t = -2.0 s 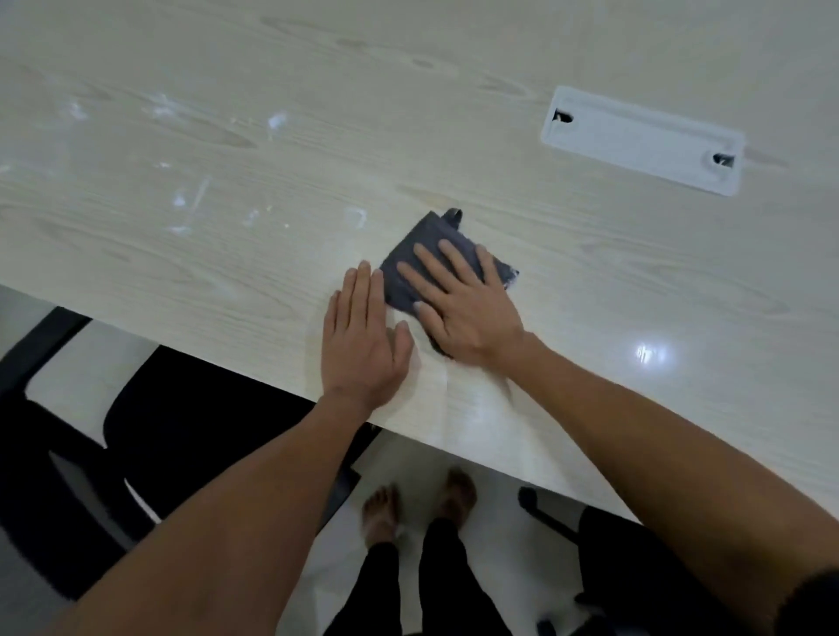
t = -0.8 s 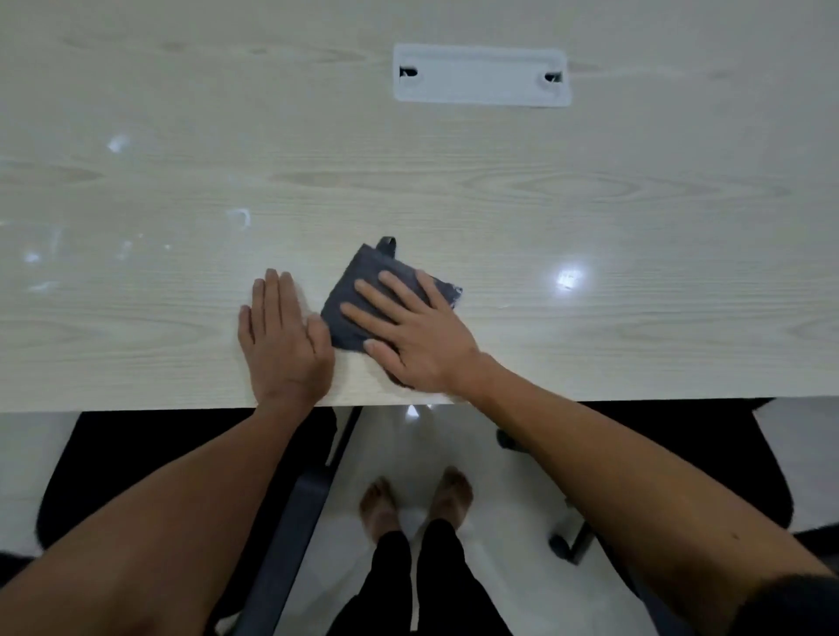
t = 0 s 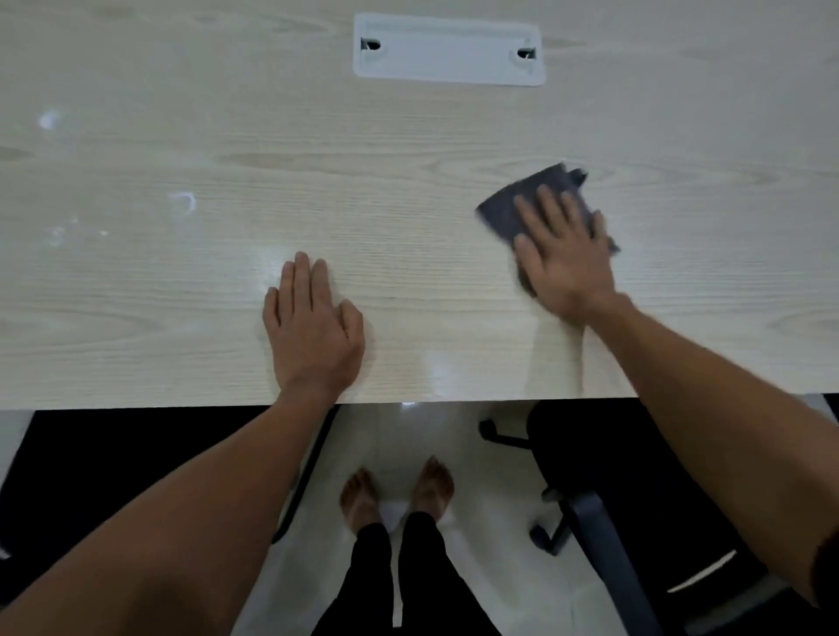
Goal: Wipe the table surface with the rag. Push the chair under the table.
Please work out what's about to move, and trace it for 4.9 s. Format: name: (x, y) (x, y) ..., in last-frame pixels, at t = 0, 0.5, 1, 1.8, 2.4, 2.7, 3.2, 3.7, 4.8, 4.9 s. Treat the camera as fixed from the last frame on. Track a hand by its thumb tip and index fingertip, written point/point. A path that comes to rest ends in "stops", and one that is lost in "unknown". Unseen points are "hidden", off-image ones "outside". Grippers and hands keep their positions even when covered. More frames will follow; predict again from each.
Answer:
folded grey rag: (544, 222) (503, 278) (418, 217) (440, 402) (395, 348) (383, 340) (370, 333) stops
black mesh-back wheeled office chair: (636, 505) (636, 505) (636, 505) (636, 505) (636, 505) (636, 505) (636, 505) (636, 505) (804, 618) (798, 613)
left hand: (340, 304)/(310, 263) (333, 305)/(311, 264) (329, 301)/(308, 260) (407, 343)/(421, 377) (331, 322)/(330, 310) (316, 325)/(305, 313) (529, 391)/(523, 387) outside outside outside/(667, 634)
right hand: (519, 236)/(520, 197) (487, 309)/(477, 268) (391, 240)/(394, 199) (456, 370)/(417, 388) (460, 362)/(445, 355) (463, 356)/(454, 331) (641, 471)/(628, 459) outside outside outside

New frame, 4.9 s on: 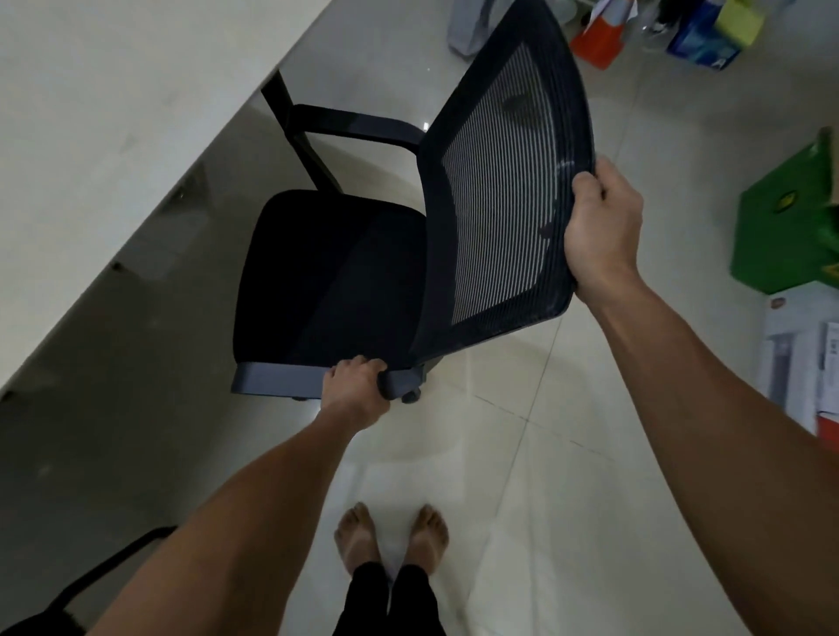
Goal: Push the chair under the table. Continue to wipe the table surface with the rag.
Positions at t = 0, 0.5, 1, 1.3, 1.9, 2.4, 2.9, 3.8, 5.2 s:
black mesh-back wheeled office chair: (417, 260) (353, 255) (300, 242) (287, 250) (307, 233) (295, 222) (258, 207) (259, 184) (259, 184)
left hand: (383, 400)/(384, 368) (281, 384)/(295, 357) (215, 381)/(210, 353) (140, 309)/(143, 287) (304, 181)/(267, 184) (242, 164)/(235, 181) (157, 137)/(165, 161) outside outside
right hand: (591, 184)/(562, 181) (471, 185)/(472, 170) (330, 180)/(362, 165) (326, 105)/(367, 81) (385, 96)/(377, 75) (334, 65)/(330, 58) (264, 42)/(268, 40) (28, 192)/(25, 197) outside

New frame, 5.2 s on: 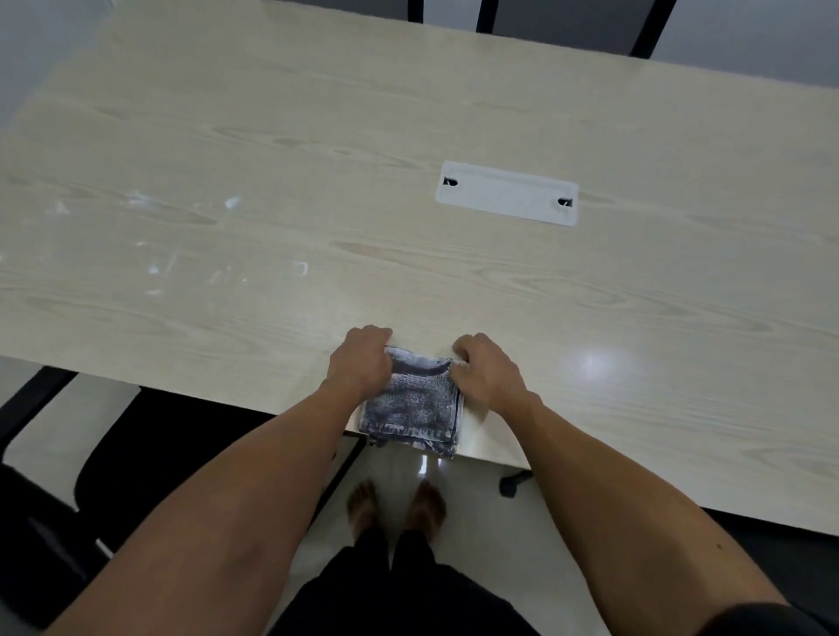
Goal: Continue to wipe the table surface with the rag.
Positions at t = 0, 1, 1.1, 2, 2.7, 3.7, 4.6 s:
folded grey rag: (413, 400) (382, 198) (381, 223) (376, 243) (349, 198) (404, 253) (303, 204)
left hand: (382, 351)/(387, 334) (330, 193)/(339, 189) (331, 226)/(339, 222) (298, 330)/(266, 299) (297, 329)/(264, 298) (294, 326)/(264, 298) (165, 316)/(115, 314)
right hand: (456, 365)/(458, 357) (427, 204)/(417, 202) (421, 237)/(413, 233) (330, 240)/(358, 215) (314, 199)/(325, 175) (370, 249)/(385, 224) (265, 206)/(273, 182)

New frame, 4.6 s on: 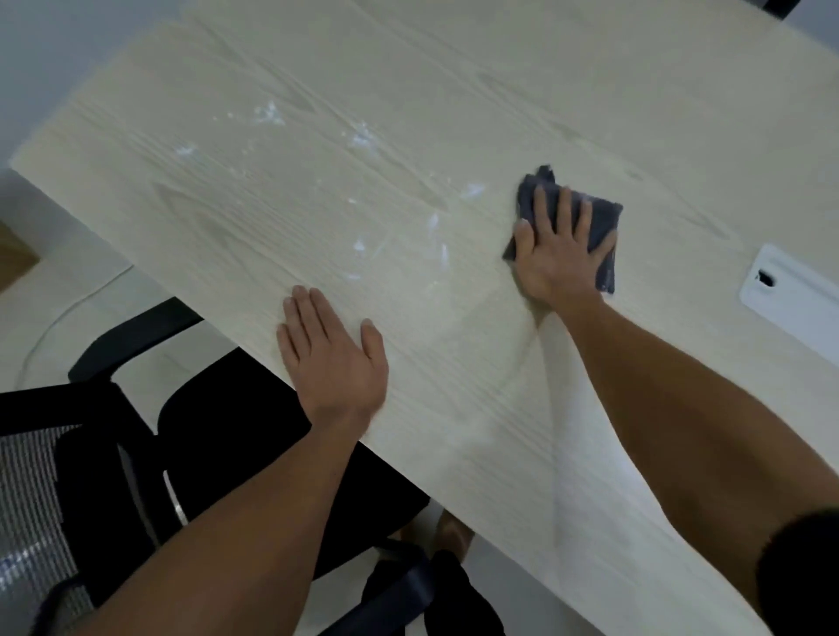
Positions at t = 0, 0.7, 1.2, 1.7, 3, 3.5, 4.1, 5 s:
folded grey rag: (566, 233) (424, 243) (419, 224) (347, 172) (340, 104) (312, 115) (268, 137) (197, 52)
left hand: (360, 323)/(303, 295) (359, 324)/(302, 294) (359, 325)/(303, 295) (286, 260)/(224, 229) (272, 242)/(215, 213) (273, 244)/(217, 215) (274, 243)/(217, 216) (267, 247)/(206, 224)
right hand: (526, 221)/(543, 188) (401, 273)/(385, 237) (393, 251)/(376, 217) (317, 191)/(303, 160) (315, 123)/(299, 95) (293, 142)/(270, 116) (267, 170)/(233, 156) (151, 65)/(147, 39)

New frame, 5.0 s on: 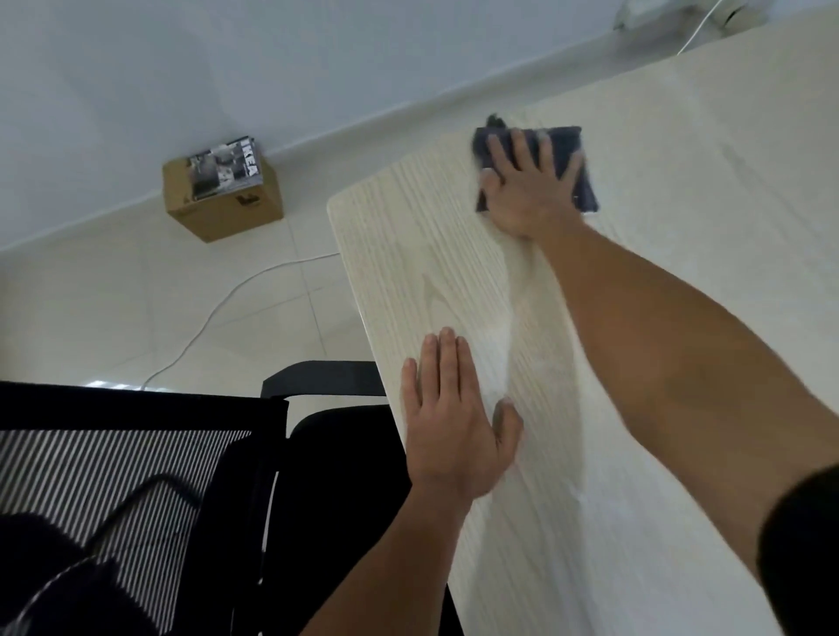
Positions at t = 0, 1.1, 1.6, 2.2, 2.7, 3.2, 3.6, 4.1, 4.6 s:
folded grey rag: (532, 167) (702, 282) (734, 419) (796, 461) outside outside outside (744, 626) outside
left hand: (498, 401)/(453, 344) (494, 401)/(451, 342) (493, 406)/(471, 347) (564, 528)/(548, 457) (561, 526)/(549, 452) (568, 559)/(562, 480) outside/(575, 568) stops
right hand: (486, 168)/(492, 138) (655, 268)/(663, 228) (678, 407)/(685, 356) (745, 430)/(770, 384) (814, 528)/(825, 472) outside outside/(656, 596) (684, 618)/(693, 546) outside/(786, 598)

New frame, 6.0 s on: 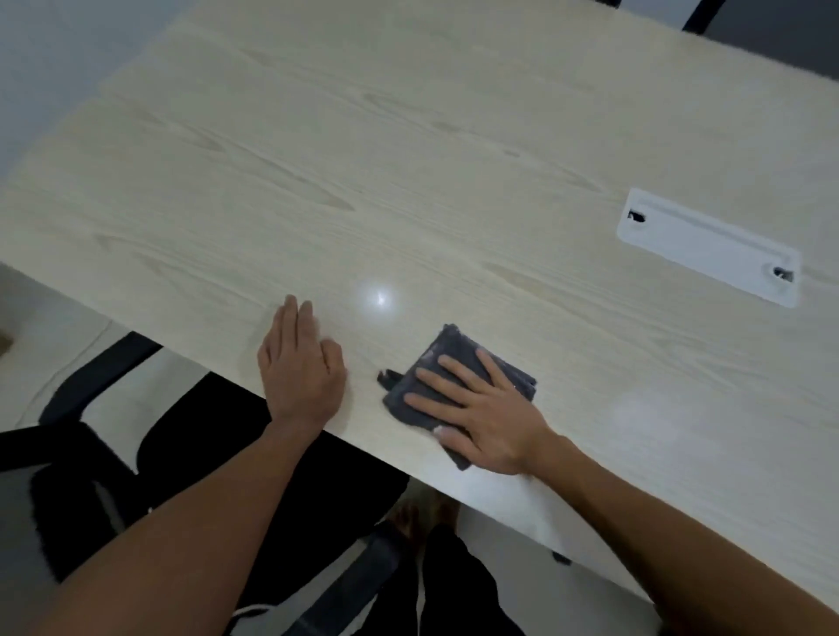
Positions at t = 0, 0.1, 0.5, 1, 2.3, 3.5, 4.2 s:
folded grey rag: (459, 391) (469, 323) (299, 330) (194, 266) (98, 160) (174, 311) (505, 478)
left hand: (322, 341)/(301, 308) (295, 337)/(271, 308) (186, 302)/(150, 288) (121, 283)/(80, 274) (65, 244)/(22, 233) (125, 332)/(132, 339) (398, 476)/(392, 435)
right hand: (438, 430)/(413, 395) (441, 342)/(427, 308) (284, 371)/(255, 349) (173, 308)/(142, 286) (92, 186)/(68, 177) (163, 367)/(131, 345) (482, 534)/(461, 469)

